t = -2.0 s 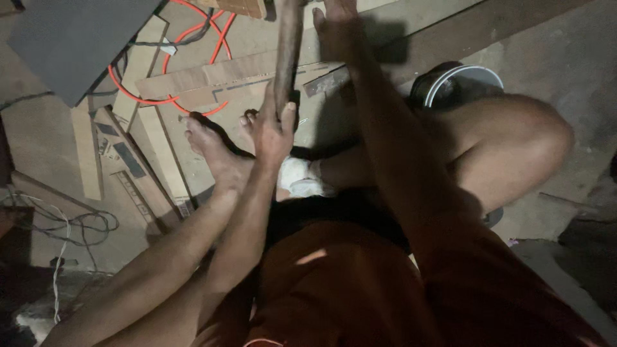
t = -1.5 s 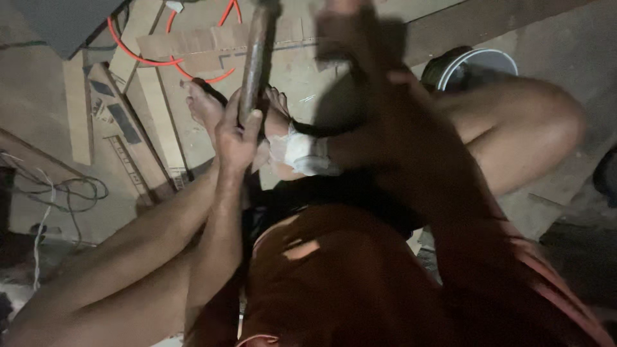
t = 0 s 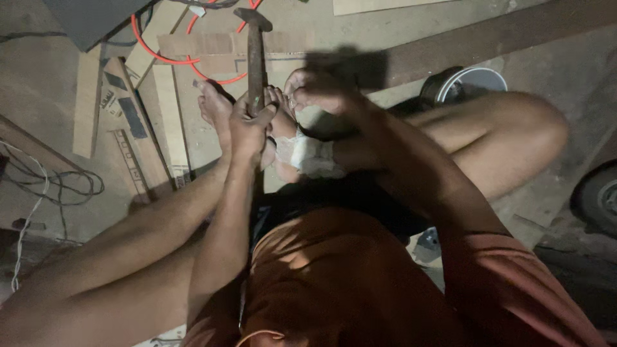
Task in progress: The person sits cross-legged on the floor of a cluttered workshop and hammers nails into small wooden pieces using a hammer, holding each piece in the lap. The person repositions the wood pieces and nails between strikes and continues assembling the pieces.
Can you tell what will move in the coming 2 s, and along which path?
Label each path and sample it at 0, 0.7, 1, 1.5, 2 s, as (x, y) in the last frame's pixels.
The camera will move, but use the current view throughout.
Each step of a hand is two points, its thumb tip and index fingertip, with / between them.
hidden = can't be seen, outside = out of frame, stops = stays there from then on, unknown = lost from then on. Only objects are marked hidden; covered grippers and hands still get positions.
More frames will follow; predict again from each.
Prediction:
right hand: (295, 98)/(287, 94) (289, 98)/(279, 95) (279, 103)/(270, 103) (278, 108)/(271, 98) (283, 107)/(264, 95)

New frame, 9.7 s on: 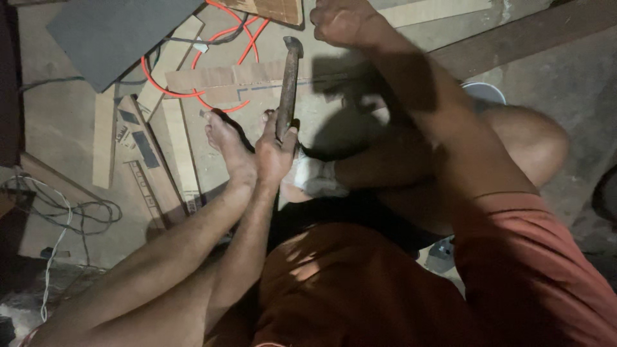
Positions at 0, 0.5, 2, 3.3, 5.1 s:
long-handled hammer: (287, 94) (286, 95) (289, 92) (311, 74) (316, 58)
pale plywood strip with nails: (415, 13) (404, 16) (406, 16) (400, 19) (393, 25)
left hand: (293, 127)/(276, 106) (292, 126)/(279, 108) (295, 129)/(279, 111) (308, 116)/(294, 88) (310, 110)/(292, 77)
right hand: (323, 32)/(331, 32) (341, 12)/(337, 10) (330, 20)/(329, 18) (327, 26)/outside (335, 19)/(336, 8)

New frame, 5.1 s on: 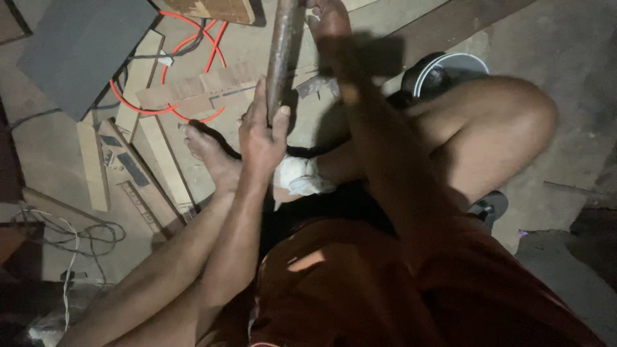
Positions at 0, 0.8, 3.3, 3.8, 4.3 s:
long-handled hammer: (281, 53) (268, 68) hidden hidden (188, 185)
left hand: (285, 108)/(260, 77) (274, 116)/(254, 92) unknown

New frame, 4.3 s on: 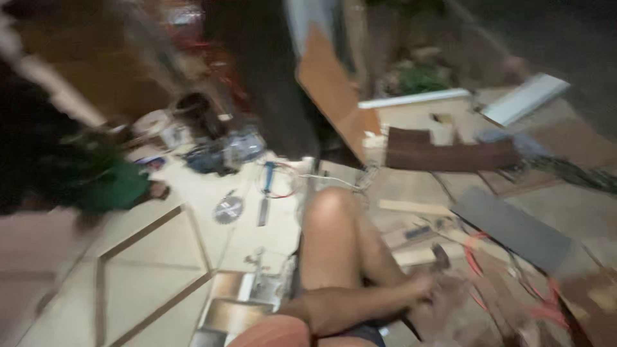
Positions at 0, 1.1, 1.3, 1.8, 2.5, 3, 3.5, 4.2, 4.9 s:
long-handled hammer: (432, 275) (432, 243) (444, 243) (436, 248) stops
brown plywood strip with black line: (486, 312) (486, 312) (486, 312) (491, 322) (508, 316) (487, 270) (485, 273) (473, 266) (503, 292)
left hand: (448, 275)/(448, 280) (421, 261)/(420, 255) (441, 262)/(443, 254) (467, 288)/(470, 272) (494, 273)/(495, 271) (466, 231)/(471, 228) (468, 236)/(475, 231) (455, 236)/(459, 227) (515, 289)/(521, 278)
right hand: (518, 335)/(542, 317) outside/(531, 337) outside outside outside outside outside/(556, 337) outside outside

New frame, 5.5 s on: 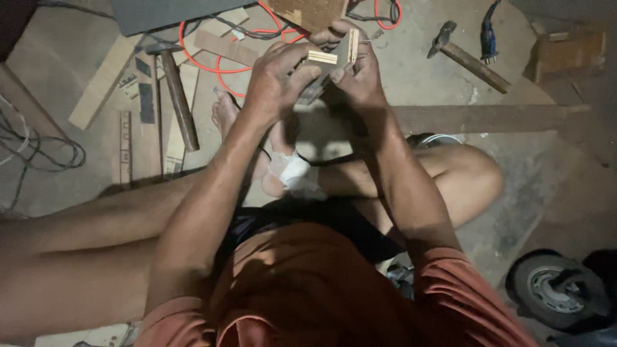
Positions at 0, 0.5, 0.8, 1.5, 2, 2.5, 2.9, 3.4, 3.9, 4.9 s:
pale plywood strip with nails: (344, 66) (336, 64) (320, 73) (348, 129) (358, 154) (353, 155) (350, 159) (356, 160) (361, 162) (364, 159)
brown plywood strip with black line: (314, 77) (297, 80) (258, 92) (257, 126) (283, 122) (295, 124) (300, 130) (301, 132) (303, 132) (314, 135)
left hand: (316, 72)/(315, 50) (300, 72)/(298, 53) (257, 74)/(262, 46) (261, 165)/(275, 131) (296, 144)/(295, 99) (306, 143)/(304, 99) (307, 151)/(307, 108) (311, 152)/(311, 111) (315, 153)/(314, 113) (312, 133)/(320, 109)
right hand: (335, 73)/(336, 24) (320, 72)/(332, 26) (311, 79)/(309, 15) (306, 127)/(294, 105) (301, 145)/(295, 102) (298, 148)/(297, 108) (302, 147)/(301, 114) (310, 144)/(309, 114) (316, 142)/(316, 112) (320, 147)/(318, 113)

